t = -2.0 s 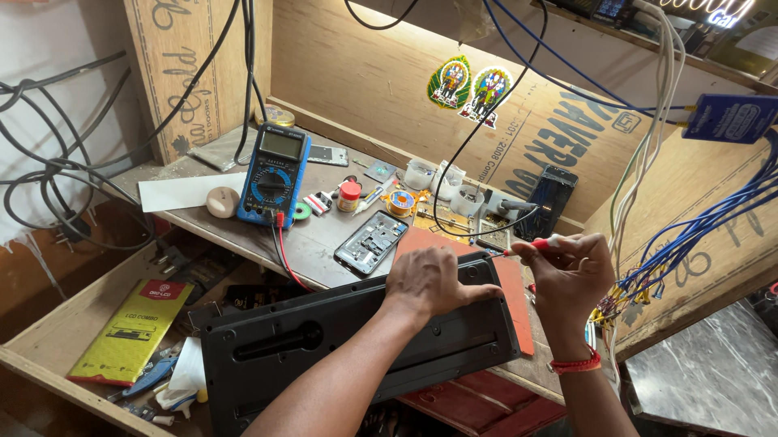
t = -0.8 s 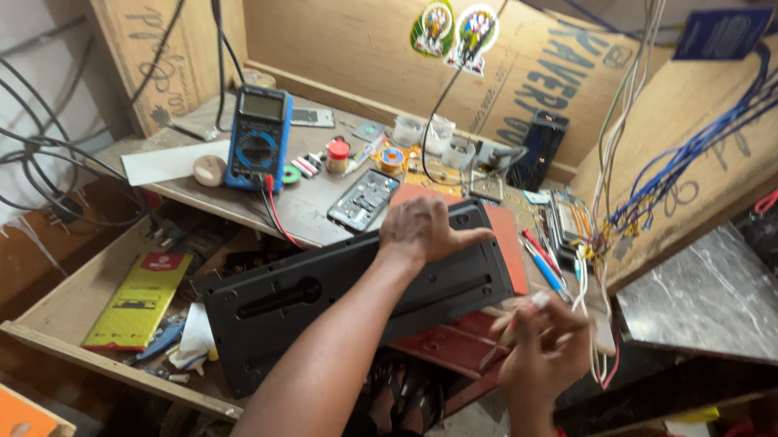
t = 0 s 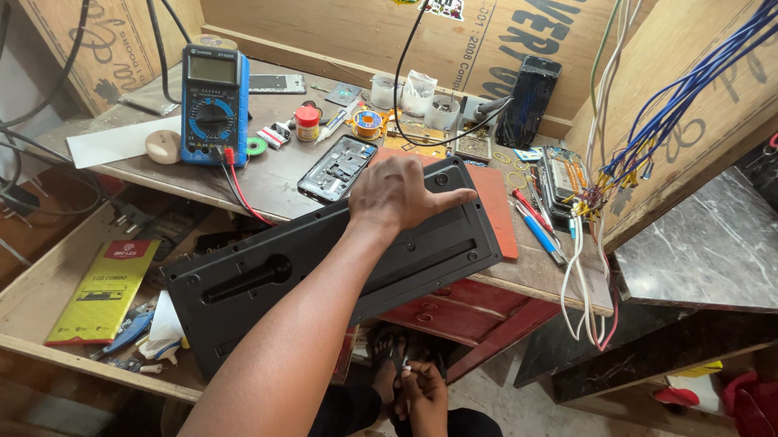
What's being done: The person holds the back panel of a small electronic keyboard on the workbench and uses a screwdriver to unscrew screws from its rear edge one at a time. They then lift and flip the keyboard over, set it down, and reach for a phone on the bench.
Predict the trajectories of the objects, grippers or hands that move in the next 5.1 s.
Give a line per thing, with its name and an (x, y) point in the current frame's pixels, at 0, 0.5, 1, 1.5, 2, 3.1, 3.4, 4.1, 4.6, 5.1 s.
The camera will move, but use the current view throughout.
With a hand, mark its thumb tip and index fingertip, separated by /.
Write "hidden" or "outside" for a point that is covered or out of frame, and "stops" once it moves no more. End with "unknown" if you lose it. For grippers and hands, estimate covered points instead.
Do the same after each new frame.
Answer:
black electronic keyboard: (338, 267) (333, 266) (331, 262) (330, 255) (330, 243) stops
red screwdriver with white cap: (406, 370) (411, 371) (543, 223) (505, 139) (493, 135) stops
left hand: (476, 204)/(416, 194) (476, 201)/(416, 191) (473, 200)/(411, 192) (467, 194)/(408, 182) (464, 187)/(407, 179) (463, 186)/(405, 183) (463, 188)/(405, 185) (465, 184)/(406, 178) (464, 188)/(405, 186) (465, 185)/(406, 179)
right hand: (407, 370)/(407, 368) (411, 372)/(414, 367) (575, 214)/(595, 224) (528, 129)/(542, 130) (518, 123)/(535, 127) (508, 121)/(530, 125) (488, 124)/(520, 125) (492, 128)/(520, 139) (485, 129)/(510, 140) (490, 125)/(521, 141)

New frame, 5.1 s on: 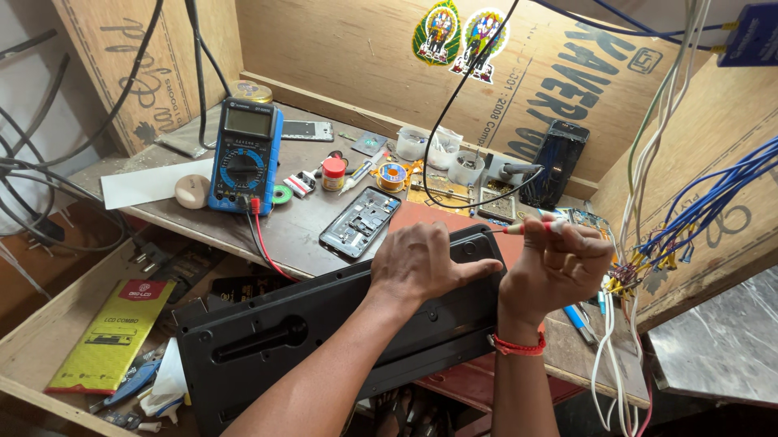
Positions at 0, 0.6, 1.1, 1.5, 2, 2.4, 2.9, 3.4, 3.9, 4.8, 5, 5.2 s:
right hand: (533, 216)/(567, 238) (552, 217)/(573, 238) (541, 214)/(575, 234) (544, 215)/(574, 227) (541, 218)/(573, 213) (535, 220)/(565, 211) (538, 217)/(567, 213) stops

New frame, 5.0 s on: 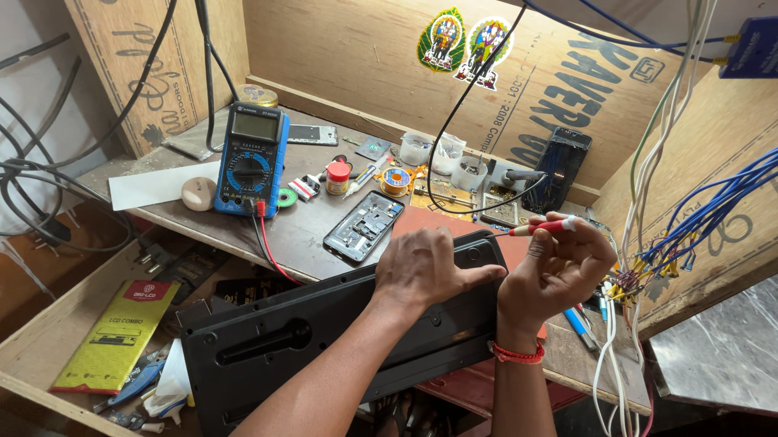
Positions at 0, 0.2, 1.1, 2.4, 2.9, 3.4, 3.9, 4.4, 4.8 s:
red screwdriver with white cap: (540, 228) (542, 229) (543, 228) (542, 227) (541, 225) (543, 227) (543, 227) (556, 229) (635, 270)
right hand: (544, 226)/(572, 227) (543, 229)/(574, 227) (546, 226)/(575, 227) (545, 227)/(579, 224) (544, 227)/(576, 224) (546, 227)/(579, 224) (547, 227)/(576, 225) (563, 232)/(600, 226) (644, 278)/(693, 288)

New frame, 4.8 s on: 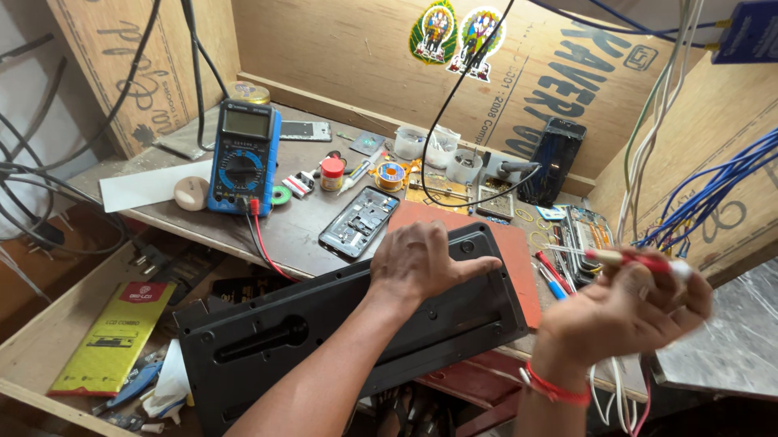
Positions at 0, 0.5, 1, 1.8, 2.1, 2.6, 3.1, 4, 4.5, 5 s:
black electronic keyboard: (353, 323) (362, 325) (371, 329) (368, 327) (368, 327) (368, 329) (368, 328) (367, 329) (366, 328) (361, 328)
red screwdriver with white cap: (627, 259) (615, 334) (566, 305) (571, 302) (570, 301) (568, 299) (564, 302) (564, 301) (574, 302) (497, 411)
left hand: (498, 271)/(433, 261) (506, 275)/(437, 265) stops
right hand: (636, 267)/(684, 275) (627, 339)/(669, 350) (566, 311)/(602, 321) (574, 307)/(611, 317) (572, 305)/(609, 313) (566, 303)/(601, 311) (566, 309)/(603, 317) (565, 309)/(599, 314) (577, 309)/(619, 318) (477, 398)/(492, 392)

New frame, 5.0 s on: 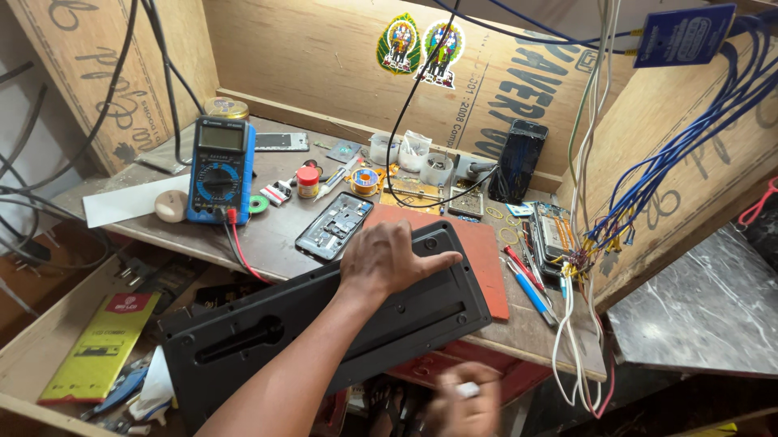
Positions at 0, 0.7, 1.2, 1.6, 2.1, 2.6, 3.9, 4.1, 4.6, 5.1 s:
black electronic keyboard: (329, 318) (317, 340) (303, 368) (310, 318) (404, 363) (389, 381) (259, 357) (274, 367) (322, 343) (326, 315)
red screwdriver with white cap: (464, 391) (375, 398) (406, 407) (348, 392) hidden hidden (456, 264) (477, 264) (501, 257) (484, 247)
left hand: (460, 265)/(401, 253) (329, 278)/(285, 242) outside/(142, 409) outside/(168, 397) outside outside outside/(81, 421) outside/(121, 417) (175, 413)/(184, 366) (185, 339)/(187, 319)
right hand: (446, 380)/(460, 374) (361, 372)/(359, 364) (395, 378)/(378, 380) (383, 312)/(367, 327) (398, 317)/(367, 310) (386, 365)/(351, 348) (450, 269)/(451, 264) (468, 263)/(470, 259) (480, 258)/(476, 262) (459, 251)/(455, 260)

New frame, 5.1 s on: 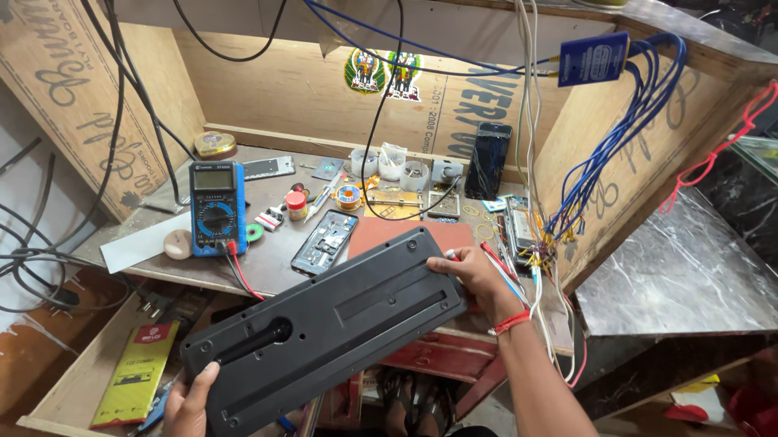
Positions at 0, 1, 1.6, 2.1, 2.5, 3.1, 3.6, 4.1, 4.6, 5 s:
black electronic keyboard: (326, 329) (348, 317) (347, 314) (353, 312) (354, 310) (348, 318) (341, 323) stops
red screwdriver with white cap: (452, 256) (471, 255) (474, 257) (475, 249) (483, 246) (499, 260) (482, 273) (481, 262) (507, 252) (507, 259)
left hand: (213, 363)/(211, 344) (432, 285)/(391, 260) (438, 285)/(398, 262) (432, 278)/(398, 254) (431, 276)/(396, 254) (425, 278)/(383, 265) stops
right hand: (431, 263)/(430, 269) (458, 260)/(449, 259) (461, 261)/(453, 260) (465, 247)/(456, 244) (471, 248)/(467, 243) (475, 256)/(471, 253) (455, 271)/(455, 269) (453, 267)/(456, 266) (499, 256)/(499, 236) (498, 259)/(528, 245)

